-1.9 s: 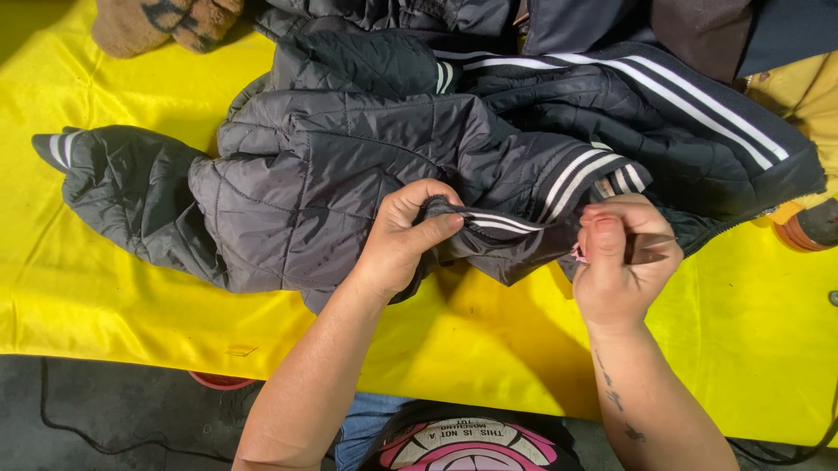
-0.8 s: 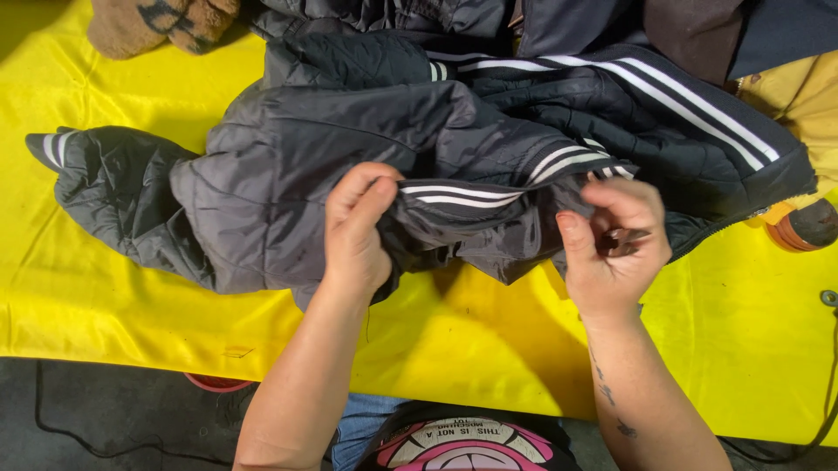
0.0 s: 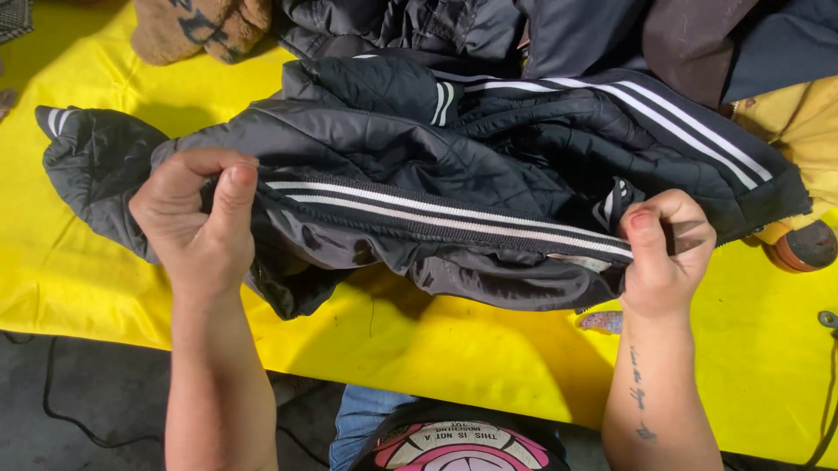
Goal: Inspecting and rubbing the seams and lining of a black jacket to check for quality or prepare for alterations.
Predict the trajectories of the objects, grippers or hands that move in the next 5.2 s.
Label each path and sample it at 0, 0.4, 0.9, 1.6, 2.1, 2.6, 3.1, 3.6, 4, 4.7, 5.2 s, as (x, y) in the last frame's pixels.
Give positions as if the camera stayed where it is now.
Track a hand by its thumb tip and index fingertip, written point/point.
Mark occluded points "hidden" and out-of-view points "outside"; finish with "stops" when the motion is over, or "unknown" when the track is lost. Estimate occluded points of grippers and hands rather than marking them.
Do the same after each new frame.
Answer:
black quilted jacket with white-striped trim: (432, 181) (440, 178) (436, 181) (431, 179) (430, 179) (434, 177) (440, 178) (439, 176) (447, 174) stops
pink thread snips: hidden hidden (714, 229) (720, 221) (716, 222) (691, 229) (688, 230) hidden hidden hidden hidden
left hand: (245, 161)/(248, 169) (304, 237)/(260, 182) (350, 268)/(294, 179) (339, 279)/(314, 197) (356, 258)/(315, 206) (331, 251)/(295, 199) (329, 247)/(293, 194) (336, 191)/(333, 163) (552, 249)/(561, 239) (533, 239)/(540, 240) (505, 218)/(513, 223)
right hand: (640, 212)/(629, 227) (649, 205)/(643, 218) (669, 194)/(665, 214) (677, 185)/(672, 210) (671, 186)/(666, 211) (648, 196)/(646, 221) (643, 198)/(640, 220) (596, 195)/(602, 216) (597, 197)/(599, 222) (587, 210)/(591, 230) (590, 203)/(594, 224)

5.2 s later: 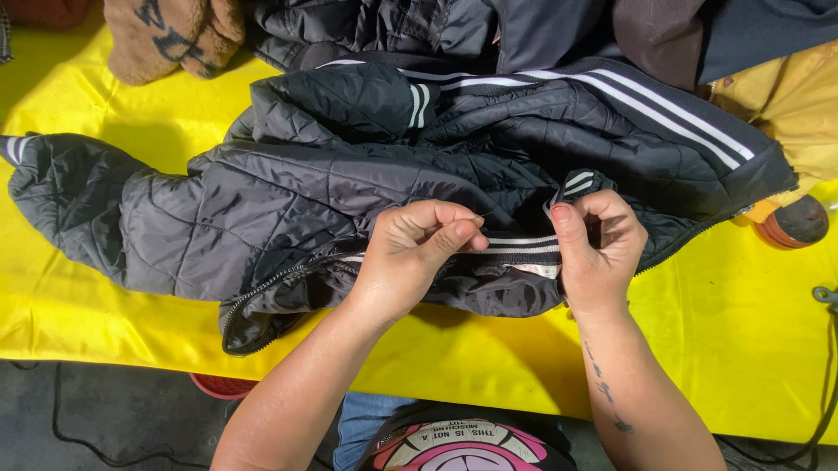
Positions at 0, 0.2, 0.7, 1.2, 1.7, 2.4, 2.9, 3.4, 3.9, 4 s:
black quilted jacket with white-striped trim: (412, 181) (412, 180) (403, 187) (405, 193) (406, 191) (402, 192) (404, 193) (399, 193) (391, 192) (391, 192)
left hand: (470, 222)/(478, 226) (472, 233)/(473, 226) (380, 274)/(378, 268) (105, 347)/(107, 330) (366, 310)/(372, 293) (365, 253)/(371, 271) (364, 257)/(370, 275) (372, 314)/(376, 286) (290, 273)/(307, 267) (294, 288)/(316, 278)
right hand: (557, 200)/(563, 221) (559, 199)/(564, 220) (570, 201)/(574, 221) (576, 201)/(583, 219) (575, 202)/(582, 218) (556, 208)/(565, 227) (554, 209)/(566, 229) (560, 209)/(573, 227) (519, 239)/(524, 240) (533, 234)/(541, 237)

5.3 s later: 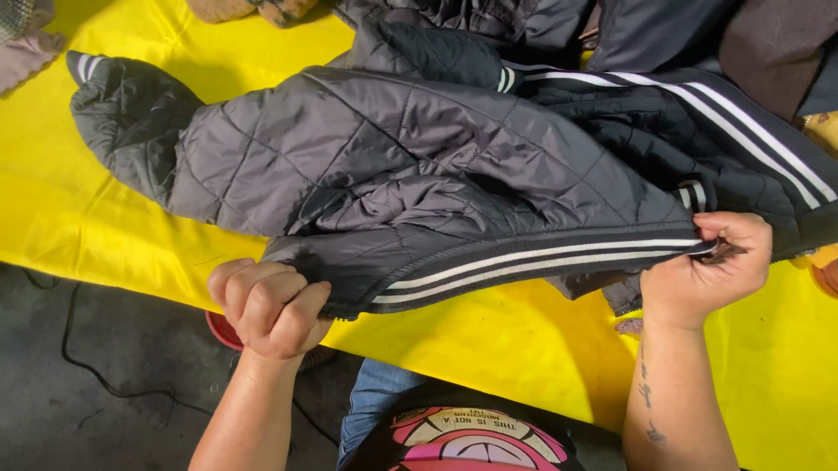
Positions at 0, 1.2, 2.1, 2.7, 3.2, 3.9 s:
black quilted jacket with white-striped trim: (458, 170) (476, 174) (481, 160) (468, 170) (469, 172) (477, 166)
pink thread snips: (714, 254) (667, 260) (663, 265) (660, 268) (653, 263) hidden
left hand: (307, 304)/(322, 288) (475, 453)/(504, 378) (343, 197)/(387, 163) (394, 252)/(377, 224) (382, 224)/(401, 246) (354, 258)/(403, 194)
right hand: (698, 217)/(705, 227) (632, 221)/(648, 220) (583, 225)/(586, 226) (629, 217)/(647, 257) (608, 241)/(621, 242) (646, 247)/(631, 261)

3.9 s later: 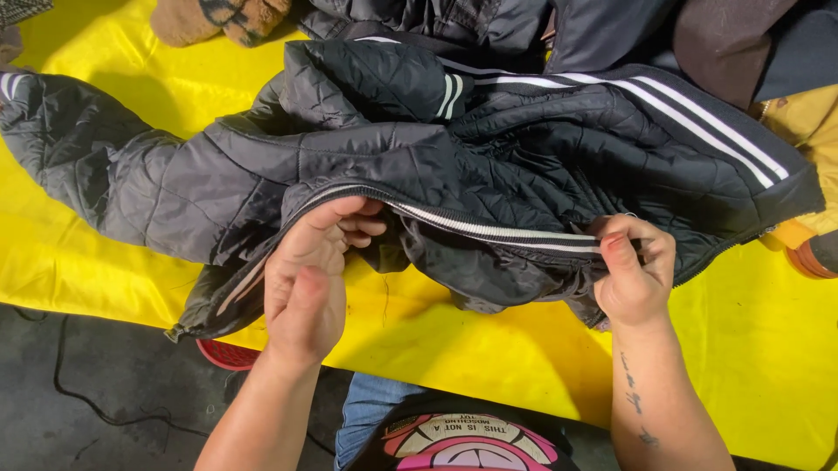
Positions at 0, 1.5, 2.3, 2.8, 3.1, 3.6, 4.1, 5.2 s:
black quilted jacket with white-striped trim: (432, 170) (431, 178) (433, 178) (429, 180) (431, 180) (427, 183) (433, 182) (394, 149)
left hand: (301, 271)/(358, 203) (387, 224)/(395, 241) (399, 228)/(395, 246) (508, 312)/(480, 251) (473, 284)/(489, 275) (481, 275)/(473, 279) (474, 289)/(471, 280) (269, 123)/(272, 117)
right hand: (608, 238)/(597, 253) (630, 224)/(619, 225) (629, 224)/(619, 229) (632, 217)/(623, 226) (623, 220)/(613, 227) (605, 223)/(599, 228) (603, 224)/(597, 228) (817, 206)/(802, 219)

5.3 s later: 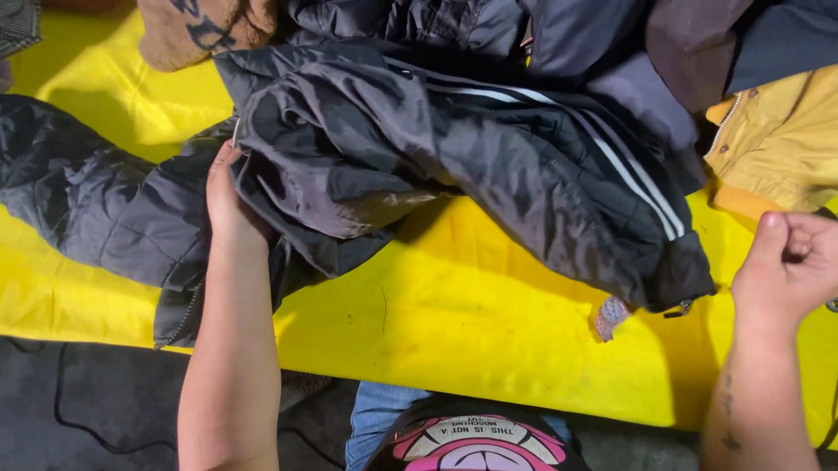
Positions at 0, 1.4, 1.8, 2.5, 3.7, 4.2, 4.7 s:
black quilted jacket with white-striped trim: (380, 157) (379, 168) (312, 99) (365, 226) (352, 249) (342, 247) (359, 232)
left hand: (261, 132)/(262, 127) (284, 189)/(267, 177) (3, 14)/outside (430, 275)/(423, 208) (182, 178)/(240, 186) (181, 170)/(173, 146) (287, 210)/(248, 141)
right hand: (782, 217)/(775, 230) (565, 222)/(587, 157) outside (442, 309)/(447, 221) (454, 339)/(462, 270) stops

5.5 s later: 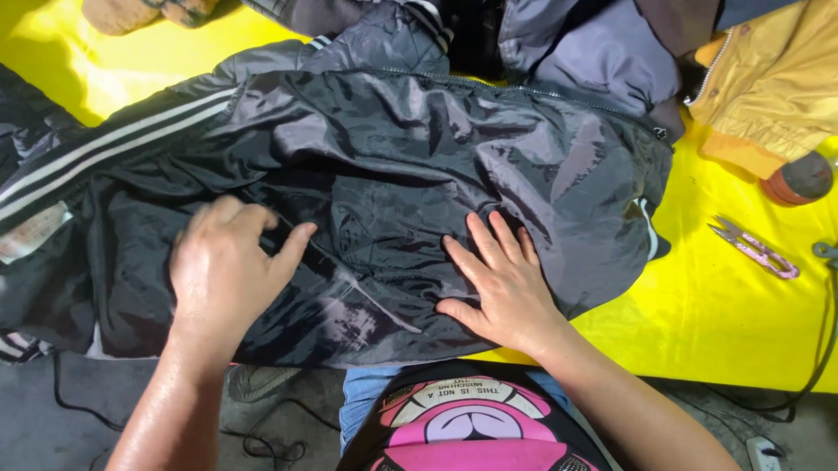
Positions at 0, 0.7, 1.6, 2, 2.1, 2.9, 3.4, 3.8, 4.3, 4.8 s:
black quilted jacket with white-striped trim: (354, 203) (332, 219) (309, 224) (326, 218) (327, 218) (314, 223) (303, 227) (306, 221) (311, 218) (313, 217)
left hand: (305, 229)/(269, 224) (258, 262)/(252, 280) (353, 318)/(339, 281) (370, 307)/(373, 281) (370, 305)/(378, 281) (194, 245)/(225, 248) (192, 245)/(224, 248) (153, 238)/(192, 243) (254, 310)/(259, 310) (331, 392)/(313, 338)
right hand: (439, 305)/(447, 241) (435, 305)/(442, 242) (408, 249)/(397, 255) (420, 251)/(407, 251) (419, 249)/(409, 250) (432, 222)/(423, 231) (428, 200)/(413, 222) (473, 184)/(467, 201) (437, 229)/(436, 233) (412, 274)/(417, 246)

